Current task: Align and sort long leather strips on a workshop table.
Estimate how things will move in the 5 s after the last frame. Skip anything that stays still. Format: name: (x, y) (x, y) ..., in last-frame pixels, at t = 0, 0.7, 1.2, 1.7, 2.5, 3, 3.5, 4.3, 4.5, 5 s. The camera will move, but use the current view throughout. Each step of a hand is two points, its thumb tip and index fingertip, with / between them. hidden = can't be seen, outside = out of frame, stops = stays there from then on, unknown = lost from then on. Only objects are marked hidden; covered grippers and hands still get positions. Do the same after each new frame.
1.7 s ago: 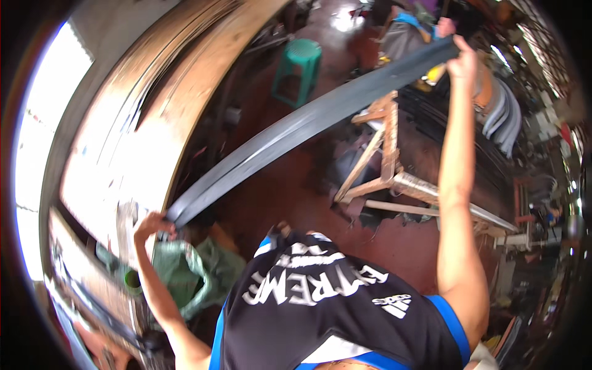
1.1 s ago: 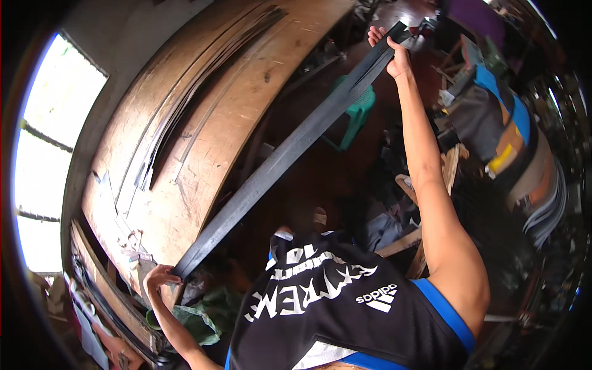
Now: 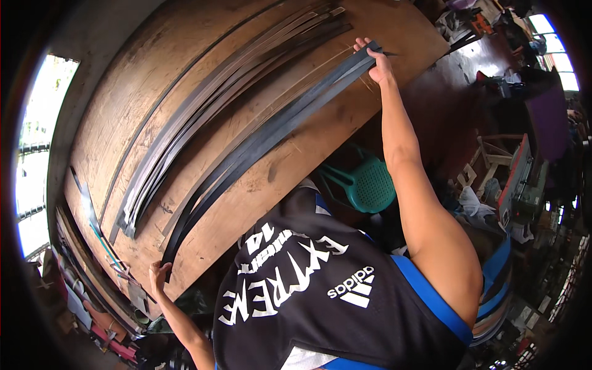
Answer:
long dark leather strip: (261, 150) (280, 137) (263, 162) (259, 174) (249, 162) (217, 141) (344, 67) (271, 140) (269, 142) (262, 145)
long dark leather strip: (258, 146) (278, 138) (264, 161) (258, 158) stops
long dark leather strip: (254, 140) (273, 136) (261, 158) (258, 148) stops
left hand: (169, 265)/(163, 269) (166, 248)/(165, 251) (162, 257)/(161, 259) (169, 261)/(168, 258) (180, 231)/(180, 232) (190, 199)/(186, 170) (259, 159)/(257, 158) (176, 267)/(176, 269) (175, 271)/(174, 273) (174, 273)/(174, 275)
right hand: (367, 48)/(364, 39) (380, 42)/(381, 38) (389, 65)/(392, 59) (338, 110)/(335, 103) (234, 174)/(229, 169) (171, 187)/(171, 180) outside (341, 24)/(342, 19) (327, 26)/(325, 23) (330, 22)/(326, 20)

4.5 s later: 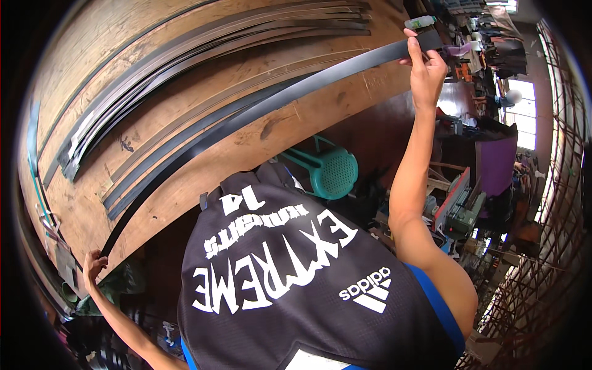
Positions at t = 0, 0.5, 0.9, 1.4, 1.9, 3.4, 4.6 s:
long dark leather strip: (244, 118) (237, 121) (236, 145) (242, 144) (231, 158) (240, 135) (219, 154)
left hand: (104, 259)/(103, 260) (103, 261)/(103, 263) (110, 253)/(110, 253) (128, 237)/(128, 229) (118, 244)/(120, 235) (101, 247)/(99, 241) (100, 228)/(97, 224)
right hand: (411, 38)/(405, 31) (421, 38)/(412, 30) (454, 55)/(450, 47) (447, 64)/(446, 65) (455, 67)/(458, 73) (400, 72)/(401, 73) (222, 119)/(221, 110)

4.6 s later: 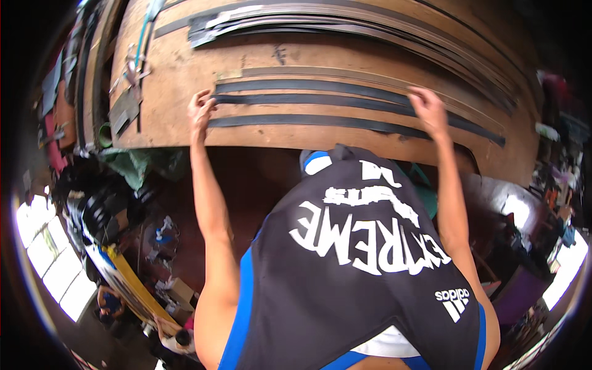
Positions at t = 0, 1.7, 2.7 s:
long dark leather strip: (363, 104) (484, 113) (488, 115)
left hand: (214, 99)/(212, 95) (307, 63)/(298, 64) (272, 79)/(268, 79)

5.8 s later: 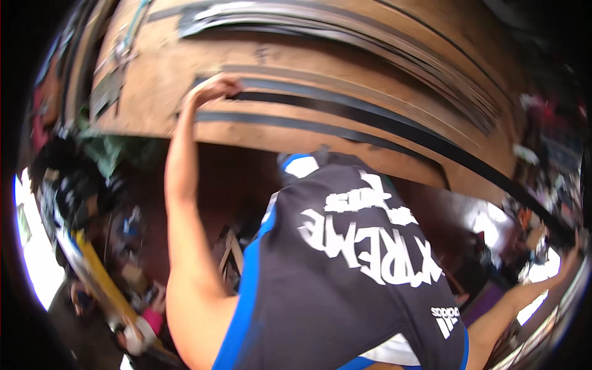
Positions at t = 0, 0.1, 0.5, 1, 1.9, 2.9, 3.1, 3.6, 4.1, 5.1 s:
long dark leather strip: (338, 131) (338, 131) (338, 131) (338, 131) (338, 131) (338, 131) (347, 120) (344, 124) (349, 121) (360, 120)
long dark leather strip: (407, 130) (426, 133) (449, 116) (438, 108) (417, 102) (309, 107) stops
long dark leather strip: (338, 98) (338, 98) (338, 98) (338, 98) (338, 98) (338, 98) (338, 98) (338, 98) (338, 98) (273, 32)
left hand: (227, 99)/(234, 97) (241, 82)/(244, 82) (186, 74)/(189, 73) (158, 73)/(163, 68) (151, 64)/(150, 63) (255, 83)/(259, 75) (307, 108)/(316, 95) (302, 102)/(309, 94) (279, 75)/(281, 61) (335, 26)/(335, 15)
right hand: (546, 162)/(545, 117) (571, 231)/(576, 218) (551, 181)/(549, 174) (535, 160)/(533, 152) (506, 159)/(507, 155) (460, 172)/(467, 166) (459, 171)/(463, 166) (469, 164)/(472, 162) (466, 157)/(472, 153) (361, 41)/(357, 19)

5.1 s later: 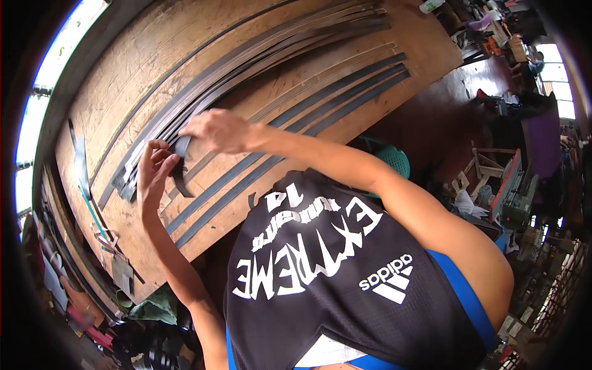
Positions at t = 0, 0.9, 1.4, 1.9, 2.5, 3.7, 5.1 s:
long dark leather strip: (183, 148) (281, 59) (303, 72) (297, 73) (287, 90) (292, 119) (282, 157)
left hand: (175, 155)/(169, 146) (230, 122)/(226, 119) (153, 201)/(152, 202) (143, 219)/(140, 216) (142, 224)/(136, 223) (127, 243)/(123, 245) (166, 252)/(162, 250)
right hand: (199, 137)/(182, 127) outside (478, 3)/outside outside (446, 1)/(448, 5) (402, 47)/(401, 48) (403, 71)/(408, 65)

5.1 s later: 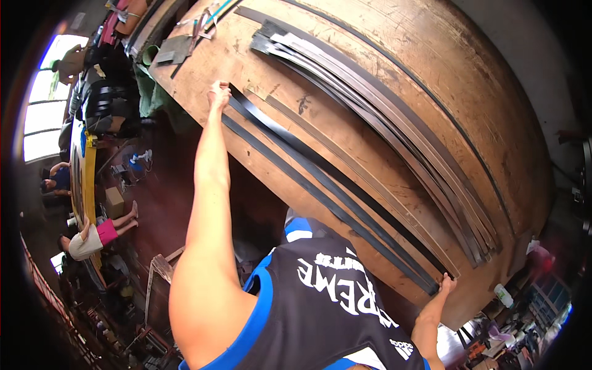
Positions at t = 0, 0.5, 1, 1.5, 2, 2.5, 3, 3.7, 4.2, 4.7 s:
long dark leather strip: (331, 205) (331, 205) (331, 205) (331, 205) (331, 205) (331, 205) (331, 205) (331, 205) (331, 205) (348, 173)
long dark leather strip: (333, 188) (333, 188) (333, 188) (333, 188) (333, 188) (333, 188) (333, 188) (357, 167) (350, 165) (353, 165)
long dark leather strip: (347, 179) (380, 189) (370, 179) (351, 181) (353, 172) (369, 163) stops
left hand: (227, 88)/(227, 83) (240, 61)/(240, 58) (242, 61)/(240, 57) (240, 82)/(239, 78) (238, 83)/(237, 79) (240, 84)/(241, 80) (290, 123)/(298, 115) (294, 123)/(304, 115) (286, 130)/(296, 117) (285, 127)/(296, 114)
right hand: (446, 273)/(453, 276) (462, 267)/(462, 268) (461, 273)/(461, 272) (456, 280)/(458, 281) (415, 231)/(420, 227) (392, 214)/(399, 208) (385, 214)/(393, 208) (396, 215)/(402, 211) (391, 222)/(404, 214) (391, 223)/(407, 214)

